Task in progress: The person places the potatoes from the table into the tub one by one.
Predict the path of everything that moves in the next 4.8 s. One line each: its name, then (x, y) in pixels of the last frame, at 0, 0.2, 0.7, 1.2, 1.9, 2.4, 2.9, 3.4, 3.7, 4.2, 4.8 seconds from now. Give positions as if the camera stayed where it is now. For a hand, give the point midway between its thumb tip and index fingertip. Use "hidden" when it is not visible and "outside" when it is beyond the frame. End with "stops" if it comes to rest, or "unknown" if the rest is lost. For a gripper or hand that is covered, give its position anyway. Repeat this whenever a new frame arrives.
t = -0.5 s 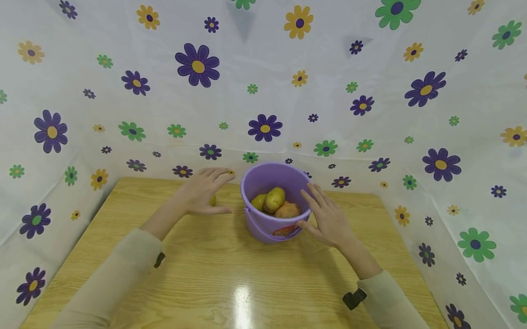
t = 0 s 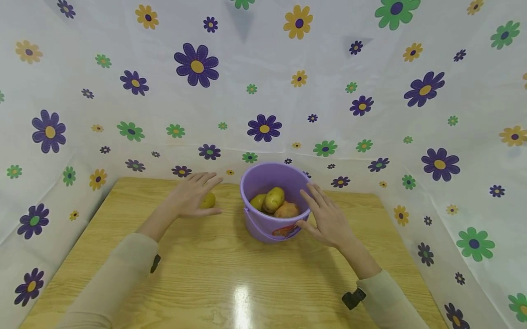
yellow potato: (207, 200) (207, 200) (207, 200) (207, 200) (207, 200) (207, 200) (207, 203) (210, 205) (212, 205) (215, 201) (218, 195)
left hand: (225, 193) (222, 193) (219, 192) (217, 193) (215, 196) (213, 197) (214, 201) (217, 204) (219, 202) (222, 199) (225, 193)

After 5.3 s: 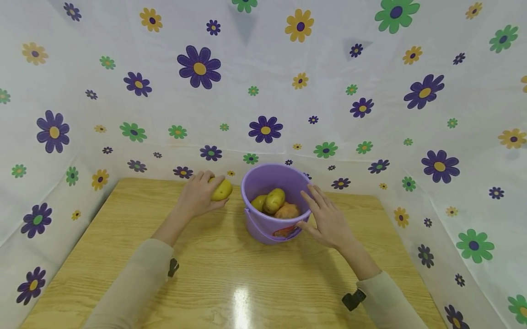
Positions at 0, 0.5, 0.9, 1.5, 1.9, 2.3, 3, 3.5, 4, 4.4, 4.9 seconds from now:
yellow potato: (221, 190) (224, 183) (227, 180) (234, 177) (243, 178) (251, 181) (262, 184) (264, 186) (263, 190) (262, 191) hidden
left hand: (228, 188) (231, 182) (233, 179) (241, 176) (251, 178) (259, 179) (268, 184) (270, 187) stops

